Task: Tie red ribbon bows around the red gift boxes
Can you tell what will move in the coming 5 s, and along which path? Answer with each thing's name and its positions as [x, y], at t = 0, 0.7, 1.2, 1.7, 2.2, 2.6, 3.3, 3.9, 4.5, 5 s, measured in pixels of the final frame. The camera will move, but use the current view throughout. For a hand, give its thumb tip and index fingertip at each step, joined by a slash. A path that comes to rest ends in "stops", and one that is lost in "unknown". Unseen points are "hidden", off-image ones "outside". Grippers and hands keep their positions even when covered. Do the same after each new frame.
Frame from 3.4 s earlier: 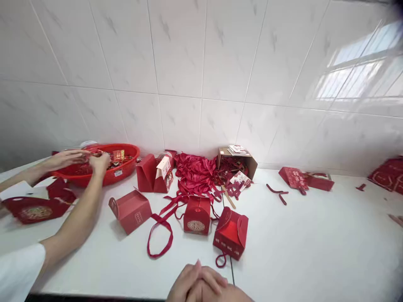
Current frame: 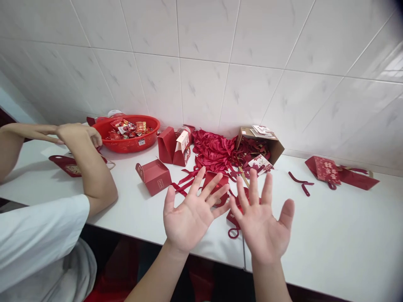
left hand: [172, 184]/[205, 168] [166, 186]/[196, 166] [168, 187]/[195, 168] [185, 186]/[210, 173] [209, 195]/[222, 197] [207, 195]/[210, 206] [192, 206]/[192, 205] [181, 199]/[179, 200] stops
right hand: [292, 198]/[270, 174] [299, 204]/[278, 179] [294, 202]/[273, 177] [279, 197]/[259, 179] [223, 194]/[224, 208] [216, 196]/[219, 209] [294, 207]/[293, 228] [290, 182]/[286, 181] [282, 172]/[278, 170] [304, 173]/[288, 162]

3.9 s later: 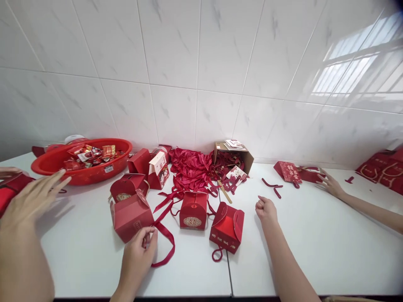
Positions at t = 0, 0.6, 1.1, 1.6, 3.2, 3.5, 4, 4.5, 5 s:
red satin ribbon: [170, 254] [170, 254] [170, 254] [170, 254] [170, 254] [170, 254] [170, 254] [164, 241] [165, 248]
left hand: [158, 231]/[156, 233] [156, 231]/[153, 233] [157, 231]/[153, 234] [168, 236]/[163, 236] [170, 234]/[166, 235] unknown
right hand: [265, 190]/[261, 189] [257, 181]/[254, 180] [273, 181]/[259, 172] [301, 161]/[276, 142] [308, 166]/[275, 143] [315, 167]/[281, 143] [301, 168]/[276, 148] [285, 181]/[265, 160] [195, 238]/[173, 234]

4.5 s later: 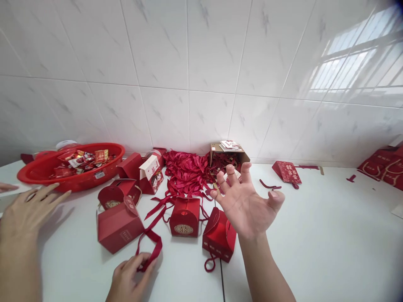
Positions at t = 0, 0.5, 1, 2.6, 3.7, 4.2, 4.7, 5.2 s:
red satin ribbon: [155, 252] [152, 262] [154, 273] outside [230, 285] [217, 271] [215, 262] hidden
red gift box with cord loop: [219, 236] [219, 236] [219, 236] [223, 233] [205, 272] [206, 271] [193, 283] [204, 274]
left hand: [156, 261]/[153, 261] [153, 272]/[155, 246] [151, 297]/[146, 252] [220, 240]/[224, 223] [196, 278]/[208, 260] [199, 260]/[205, 258] [197, 260]/[201, 256] [184, 263]/[186, 255]
right hand: [275, 191]/[253, 167] [179, 254]/[153, 251] [182, 236]/[157, 235] [276, 242]/[274, 219] [227, 275]/[222, 247] [220, 271]/[221, 248] [214, 276]/[213, 267] unknown

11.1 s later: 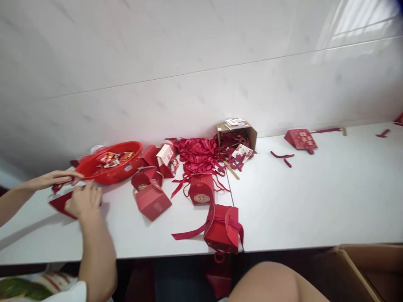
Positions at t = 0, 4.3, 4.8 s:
red satin ribbon: [217, 220] [221, 222] [226, 222]
left hand: [116, 180]/[113, 175] [197, 216]/[195, 215] [167, 211]/[173, 214]

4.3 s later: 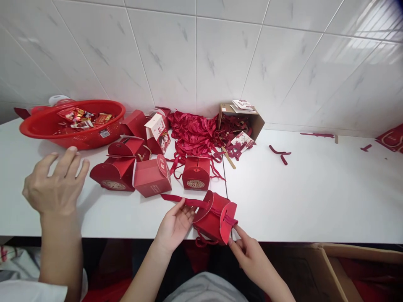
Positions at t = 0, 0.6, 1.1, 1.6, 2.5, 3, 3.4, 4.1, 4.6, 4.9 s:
red satin ribbon: [208, 207] [215, 209] [223, 212] [225, 212] [226, 193] [209, 192] [215, 190] [210, 207] stops
red gift box with cord loop: [215, 218] [215, 218] [215, 218] [215, 218] [215, 218] [215, 218] [215, 218] [215, 218] [211, 212] [211, 210]
left hand: [186, 202]/[186, 202] [154, 197]/[161, 201] [166, 178]/[162, 175] unknown
right hand: [230, 237]/[227, 225] [269, 209]/[269, 197] [286, 204]/[291, 196] [269, 165]/[263, 167] [229, 186]/[219, 178] [230, 186]/[211, 187] [266, 195]/[262, 189] [248, 203]/[244, 194] [226, 200]/[228, 189] [236, 205]/[244, 214]

